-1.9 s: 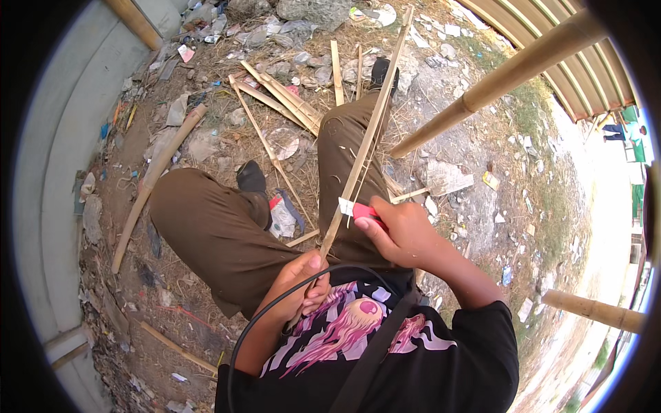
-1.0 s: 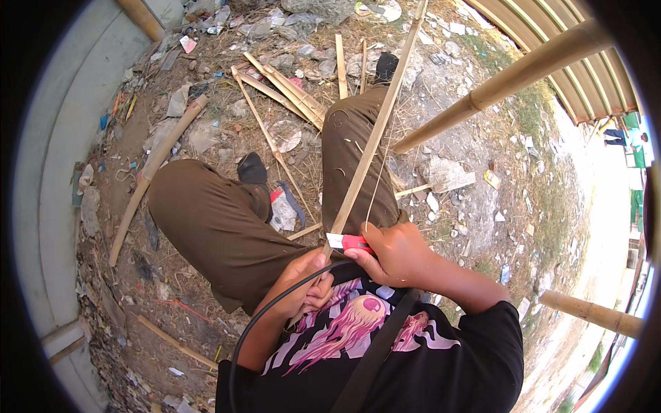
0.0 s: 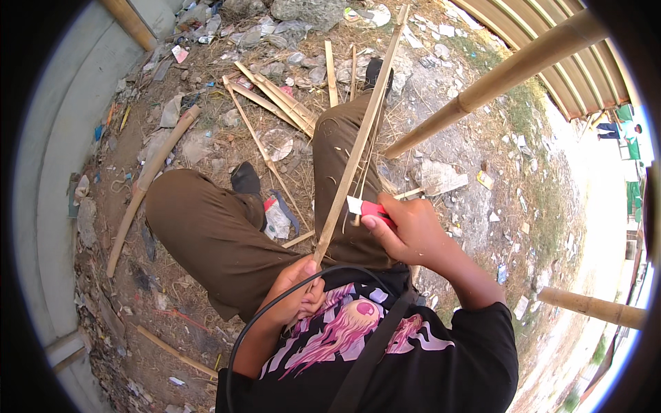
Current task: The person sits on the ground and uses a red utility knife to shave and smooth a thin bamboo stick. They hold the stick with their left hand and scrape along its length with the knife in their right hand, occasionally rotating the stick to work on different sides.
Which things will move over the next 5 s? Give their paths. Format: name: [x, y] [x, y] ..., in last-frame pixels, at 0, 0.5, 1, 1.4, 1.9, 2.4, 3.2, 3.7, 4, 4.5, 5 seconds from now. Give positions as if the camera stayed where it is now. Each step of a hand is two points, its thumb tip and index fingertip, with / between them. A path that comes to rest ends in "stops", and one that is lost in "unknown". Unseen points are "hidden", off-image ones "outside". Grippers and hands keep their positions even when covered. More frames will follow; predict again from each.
thin bamboo stick: [353, 162] [345, 162] [362, 174] [354, 168] [355, 177] [350, 169] [346, 196] [334, 225] [293, 208] [336, 192] [342, 191]
red utility knife: [372, 211] [341, 245] [405, 134] [348, 241] [393, 142] [347, 229] [405, 91] [407, 105] [364, 132] [333, 241] [370, 186]
left hand: [310, 260]/[315, 282] [308, 256]/[313, 278] [320, 266]/[318, 284] [319, 261]/[319, 277] [319, 270]/[316, 284] [315, 261]/[316, 276] [308, 275]/[308, 292] [289, 304]/[285, 319] [278, 294]/[291, 311] [310, 277]/[311, 274] [313, 279]/[316, 282]
right hand: [365, 224]/[387, 218] [335, 259]/[360, 245] [398, 135]/[408, 153] [343, 252]/[365, 243] [386, 144]/[402, 160] [340, 241]/[364, 234] [401, 86]/[405, 110] [405, 105]/[407, 122] [363, 137]/[370, 152] [333, 250]/[354, 243] [366, 195]/[381, 200]

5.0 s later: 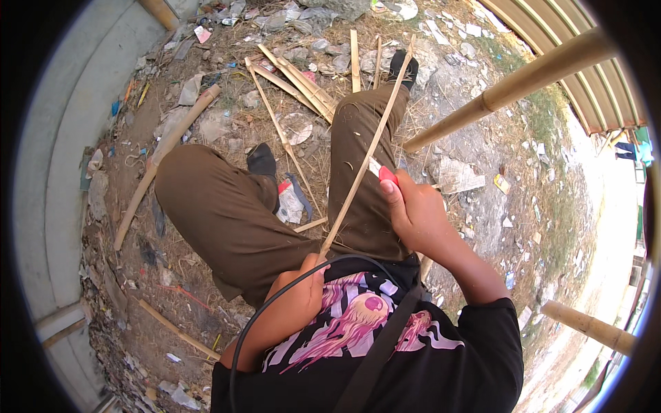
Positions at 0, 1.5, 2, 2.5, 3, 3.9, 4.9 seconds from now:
thin bamboo stick: [358, 180] [369, 188] [374, 181] [365, 159] [346, 155] [330, 207] [339, 165]
red utility knife: [387, 177] [418, 134] [402, 141] [351, 237] [348, 207] [391, 106] [345, 192]
left hand: [321, 266]/[323, 270] [334, 264]/[330, 279] [336, 260]/[333, 273] [331, 245]/[332, 260] [325, 240]/[325, 256] [303, 278]/[296, 290] [316, 228]/[320, 255]
right hand: [383, 185]/[397, 192] [413, 137]/[423, 152] [398, 145]/[414, 156] [346, 249]/[371, 241] [342, 218]/[369, 205] [393, 104]/[384, 128] [340, 199]/[364, 201]

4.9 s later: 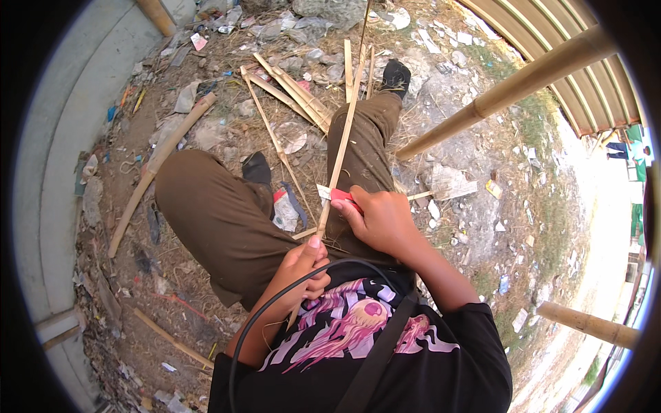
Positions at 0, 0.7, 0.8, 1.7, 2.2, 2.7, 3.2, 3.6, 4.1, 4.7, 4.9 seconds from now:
thin bamboo stick: [337, 171] [358, 190] [359, 188] [348, 176] [356, 170] [340, 160] [343, 183] [352, 181] [349, 186] stops
red utility knife: [343, 198] [377, 186] [380, 180] [351, 218] [352, 229] [345, 203] [417, 145] [362, 198] [371, 177] [440, 115] [375, 201]
left hand: [314, 234]/[318, 260] [335, 261]/[326, 275] [336, 261]/[327, 275] [333, 249]/[332, 256] [333, 252]/[325, 265] [324, 249]/[319, 263] [325, 261]/[317, 275] [328, 259]/[321, 272] [328, 259]/[319, 272] [325, 261]/[321, 275] [321, 252]/[320, 271]
right hand: [338, 205]/[361, 207] [371, 196]/[392, 201] [375, 188]/[397, 194] [347, 225]/[373, 223] [352, 232]/[373, 223] [337, 216]/[367, 207] [412, 148]/[416, 166] [358, 205]/[381, 208] [366, 185]/[386, 188] [435, 122]/[435, 142] [369, 210]/[387, 210]

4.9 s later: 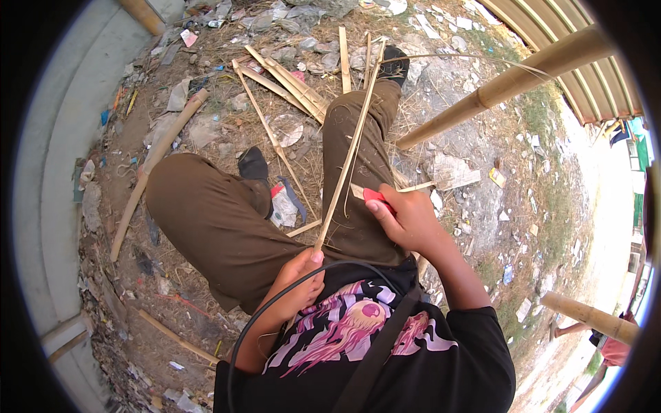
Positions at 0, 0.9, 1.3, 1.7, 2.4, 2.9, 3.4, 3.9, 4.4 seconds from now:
thin bamboo stick: [341, 181] [357, 174] [352, 174] [351, 180] [328, 208] [326, 205] [324, 207] [326, 211] [325, 204]
red utility knife: [374, 197] [398, 124] [391, 143] [398, 141] [379, 129] [388, 128] [387, 113] [380, 114] [389, 121]
left hand: [319, 252]/[318, 271] [326, 254]/[323, 272] [322, 248]/[320, 270] [315, 259]/[307, 274] [292, 299]/[283, 302] [289, 294]/[281, 296] [289, 296]/[281, 295] [292, 299]/[281, 303] [292, 294]/[283, 289]
right hand: [368, 207]/[387, 206] [393, 128]/[407, 144] [384, 149]/[402, 158] [393, 146]/[408, 155] [376, 131]/[390, 143] [390, 114]/[389, 148] [394, 111]/[386, 125] [386, 115]/[389, 126] [395, 118]/[386, 133]

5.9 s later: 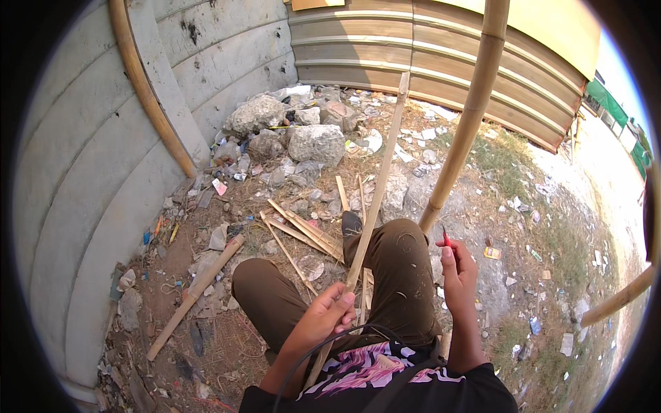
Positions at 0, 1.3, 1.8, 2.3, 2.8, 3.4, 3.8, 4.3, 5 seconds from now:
thin bamboo stick: [372, 217] [357, 251] [357, 266] [369, 273] [371, 273] [372, 278] [375, 275] [374, 281] [366, 270]
red utility knife: [446, 242] [371, 259] [373, 261] [385, 273] [396, 242] [394, 249] [417, 213] [385, 280] [364, 300]
left hand: [350, 294]/[355, 301] [342, 277]/[345, 300] [342, 289]/[344, 313] [347, 307]/[349, 330] [346, 311]/[348, 334] [347, 317]/[348, 339] [347, 321]/[347, 343] [347, 321]/[349, 343] [344, 310]/[347, 332]
right hand: [447, 248]/[441, 246] [370, 264]/[379, 260] [371, 265]/[381, 265] [386, 274]/[394, 276] [387, 255]/[399, 254] [391, 259]/[401, 257] [414, 213]/[422, 218] [386, 280]/[393, 279] [367, 304]/[379, 297]

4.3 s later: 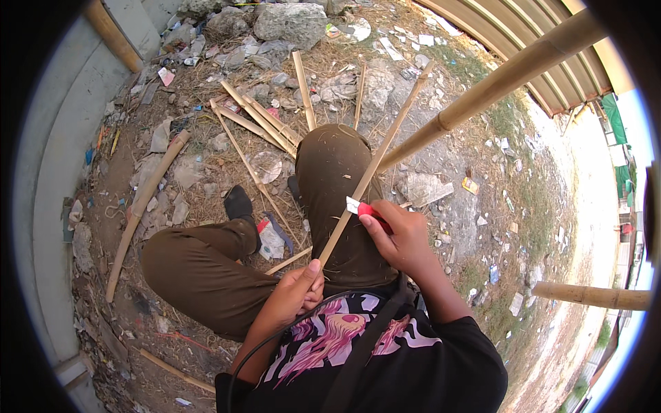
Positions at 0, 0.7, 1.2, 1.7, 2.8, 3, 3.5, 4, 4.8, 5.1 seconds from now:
thin bamboo stick: [350, 208] [342, 192] [355, 195] [350, 196] [341, 192] [338, 192] [314, 184] [319, 172] [311, 159] [321, 162]
red utility knife: [367, 211] [338, 236] [345, 251] [338, 266] [375, 159] [391, 119] [362, 148] [332, 189] [328, 187] [328, 212]
left hand: [312, 260]/[313, 288] [309, 246]/[312, 275] [312, 259]/[314, 287] [309, 258]/[311, 287] [303, 255]/[305, 283] [299, 259]/[300, 287] [289, 236]/[296, 266] [297, 221]/[303, 255] [287, 226]/[296, 252] [295, 221]/[307, 245]
right hand: [369, 212]/[377, 209] [341, 242]/[358, 234] [347, 253]/[366, 247] [340, 271]/[358, 260] [377, 164]/[388, 167] [392, 123]/[402, 132] [365, 156]/[366, 157] [338, 190]/[356, 184] [334, 196]/[339, 181] [334, 228]/[341, 208]

